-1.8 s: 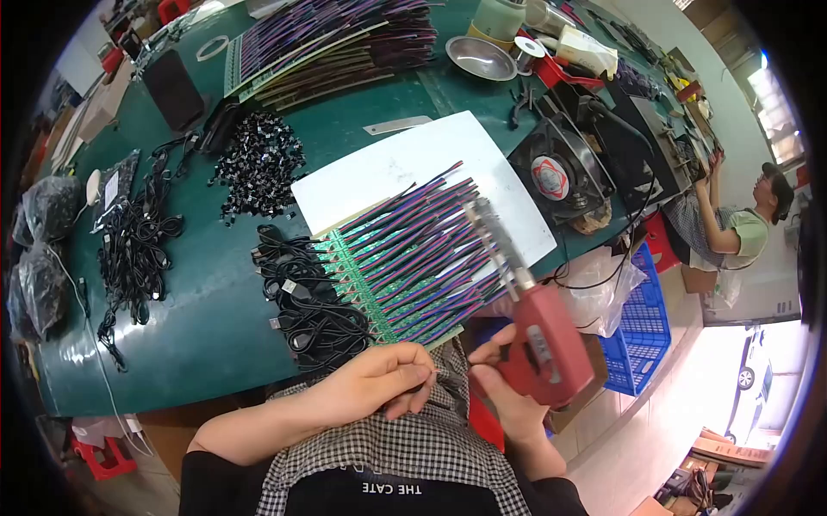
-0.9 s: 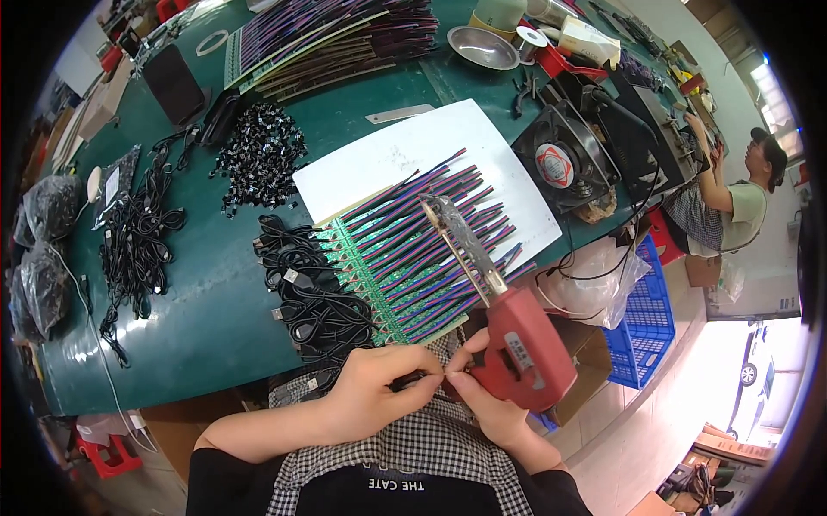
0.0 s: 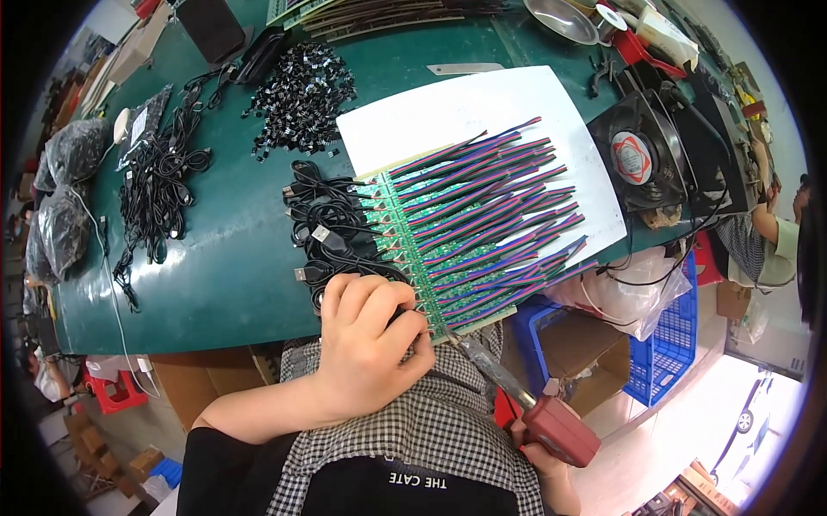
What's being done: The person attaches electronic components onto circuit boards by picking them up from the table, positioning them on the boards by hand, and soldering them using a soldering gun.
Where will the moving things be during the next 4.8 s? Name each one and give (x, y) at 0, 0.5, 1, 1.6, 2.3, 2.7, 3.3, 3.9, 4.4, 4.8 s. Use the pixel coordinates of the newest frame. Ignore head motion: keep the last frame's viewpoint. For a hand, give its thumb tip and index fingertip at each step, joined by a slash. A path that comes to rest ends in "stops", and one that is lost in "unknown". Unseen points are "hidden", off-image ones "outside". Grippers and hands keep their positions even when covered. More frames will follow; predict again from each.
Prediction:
coiled black USB cable: (394, 313) (395, 315) (393, 314) (390, 313) (400, 312) (403, 313) (380, 305) (358, 297) stops
right hand: (506, 453)/(523, 412) (505, 452)/(527, 401) (501, 453)/(520, 408) (521, 449)/(522, 412) (509, 457)/(525, 404) (505, 458)/(523, 411) (526, 448)/(524, 421) (519, 450)/(528, 405) (508, 449)/(522, 399) (523, 448)/(518, 411)

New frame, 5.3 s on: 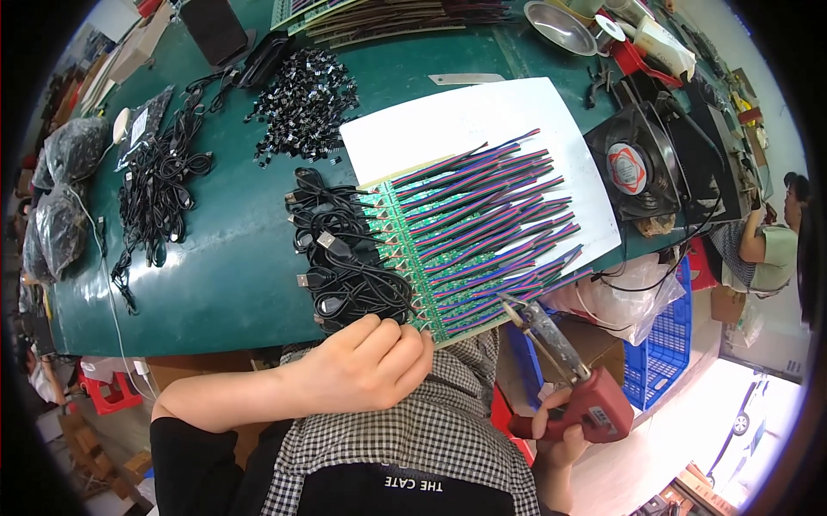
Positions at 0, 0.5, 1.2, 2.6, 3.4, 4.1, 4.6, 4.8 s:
red soldering gun: (589, 396) (648, 314) (555, 146) (531, 111) (520, 107) (522, 101) (524, 114) (528, 115)
green circuit board panel with colored wires and USB cables: (435, 245) (435, 245) (417, 251) (409, 246) stops
coiled black USB cable: (362, 303) (392, 340) (369, 346) (342, 334) (339, 334) (342, 330) (351, 336) (357, 335)
left hand: (405, 348)/(412, 337) (400, 358)/(419, 276) (383, 361)/(388, 298) (379, 301)/(350, 205) (366, 300)/(352, 193) (374, 295)/(355, 190) (384, 324)/(357, 220) (388, 323)/(357, 219)
right hand: (578, 432)/(568, 380) (651, 347)/(628, 290) (586, 159)/(532, 125) (551, 120)/(505, 99) (538, 118)/(503, 97) (533, 110)/(500, 92) (539, 123)/(500, 103) (548, 123)/(509, 104)

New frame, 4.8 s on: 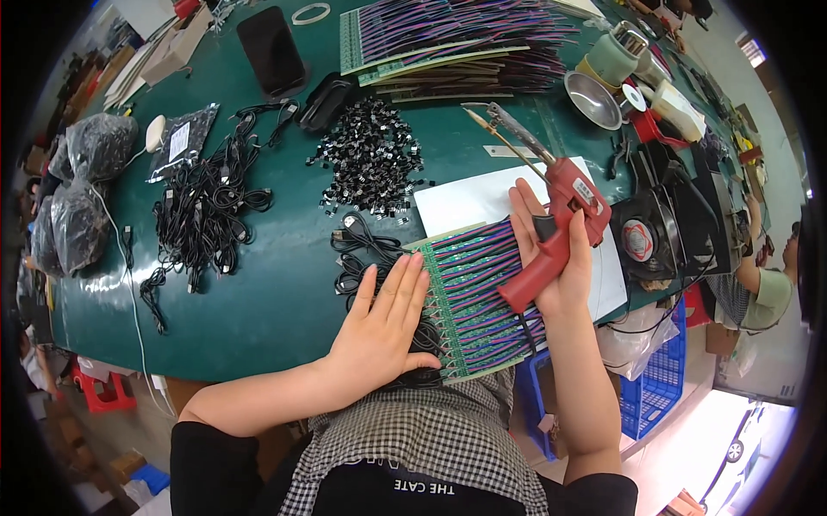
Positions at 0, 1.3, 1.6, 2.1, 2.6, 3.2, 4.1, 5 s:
red soldering gun: (566, 196) (581, 192) (586, 196) (628, 304) (615, 303) (589, 295) (591, 318) (558, 371)
green circuit board panel with colored wires and USB cables: (463, 299) (201, 468) hidden hidden hidden hidden hidden hidden
left hand: (436, 363)/(418, 274) (171, 449)/(166, 435) (251, 398)/(251, 375) (481, 374)/(512, 329) (401, 234)/(397, 229) (429, 252)/(436, 248) (424, 268)/(430, 260) (427, 268)/(425, 263)
right hand: (583, 208)/(549, 181) (600, 204)/(562, 172) (612, 212)/(571, 176) (632, 337)/(615, 300) (611, 335)/(600, 295) (587, 316)/(564, 279) (582, 355)/(566, 311) (516, 395)/(524, 378)

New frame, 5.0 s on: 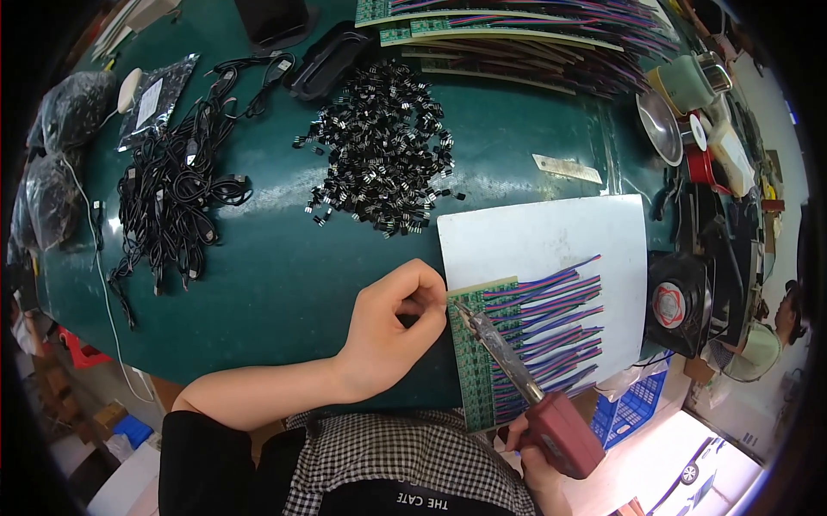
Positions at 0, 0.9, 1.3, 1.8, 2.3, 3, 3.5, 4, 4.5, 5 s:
red soldering gun: (553, 421) (553, 418) (554, 418) (554, 420) (550, 420) (550, 420) (552, 420) (551, 418) (622, 453) (627, 409)
left hand: (438, 307)/(438, 302) (436, 312)/(437, 305) (438, 310)/(436, 305) (436, 313)/(435, 305) (437, 312)/(436, 304) (436, 311)/(435, 304) (439, 310)/(435, 304) (436, 310)/(431, 303) (432, 303)/(428, 300) (445, 303)/(435, 278)
right hand: (506, 440)/(517, 417) (512, 445)/(519, 421) (506, 441)/(520, 418) (508, 443)/(520, 418) (505, 448)/(513, 427) (499, 441)/(517, 414) (508, 455)/(517, 410) (508, 447)/(520, 417) (597, 484)/(598, 438) (648, 414)/(660, 391)

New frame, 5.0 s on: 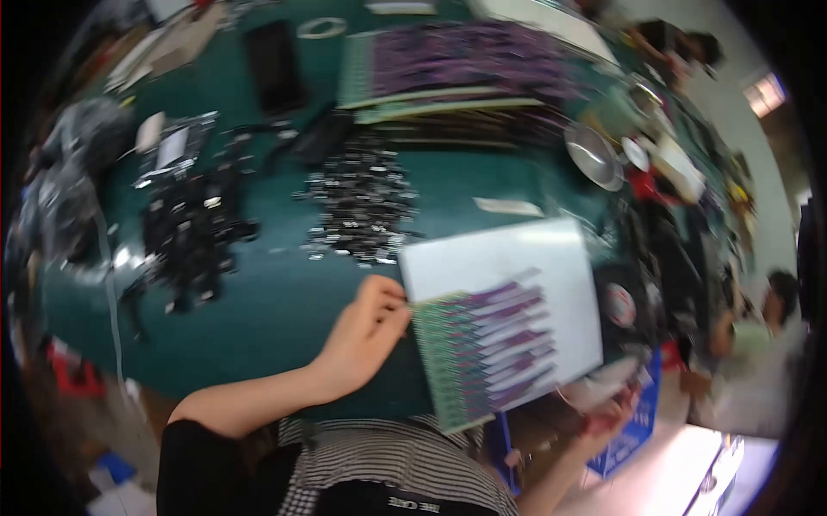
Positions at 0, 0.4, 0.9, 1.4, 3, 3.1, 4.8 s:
red soldering gun: (607, 410) (641, 432) (572, 384) (549, 381) (521, 429) stops
small black electronic component: hidden (304, 254) (385, 309) (402, 320) (405, 317) (405, 317) hidden
left hand: (407, 315)/(398, 298) (304, 267)/(300, 251) (382, 317)/(383, 313) (395, 326)/(401, 325) (406, 327)/(394, 310) (406, 327)/(394, 310) unknown
right hand: (629, 410)/(637, 386) (634, 443)/(621, 429) (562, 417)/(550, 382) (536, 413)/(532, 370) (479, 449)/(488, 435) (479, 449)/(487, 435) (473, 463)/(494, 423)

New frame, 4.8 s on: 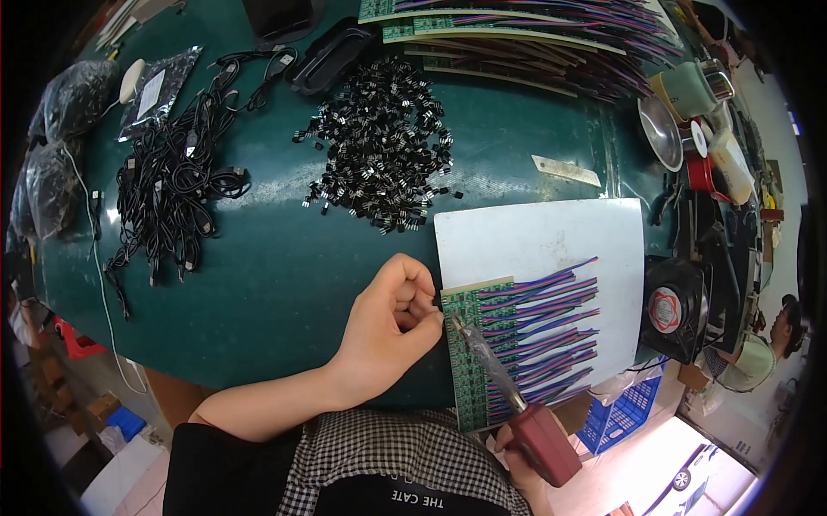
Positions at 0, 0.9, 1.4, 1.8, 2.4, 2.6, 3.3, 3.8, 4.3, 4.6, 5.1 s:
red soldering gun: (535, 431) (530, 432) (553, 430) (560, 424) (550, 428) (549, 429) (532, 433) stops
small black electronic component: hidden hidden hidden (329, 205) (432, 331) (442, 330) stops
right hand: (483, 456)/(512, 415) (482, 454)/(511, 414) (525, 458)/(519, 416) (534, 453)/(531, 413) (513, 458)/(515, 412) (518, 455)/(512, 423) (490, 459)/(512, 415) (489, 460)/(512, 418) (489, 460)/(514, 417) (482, 462)/(508, 420) (481, 462)/(505, 422)

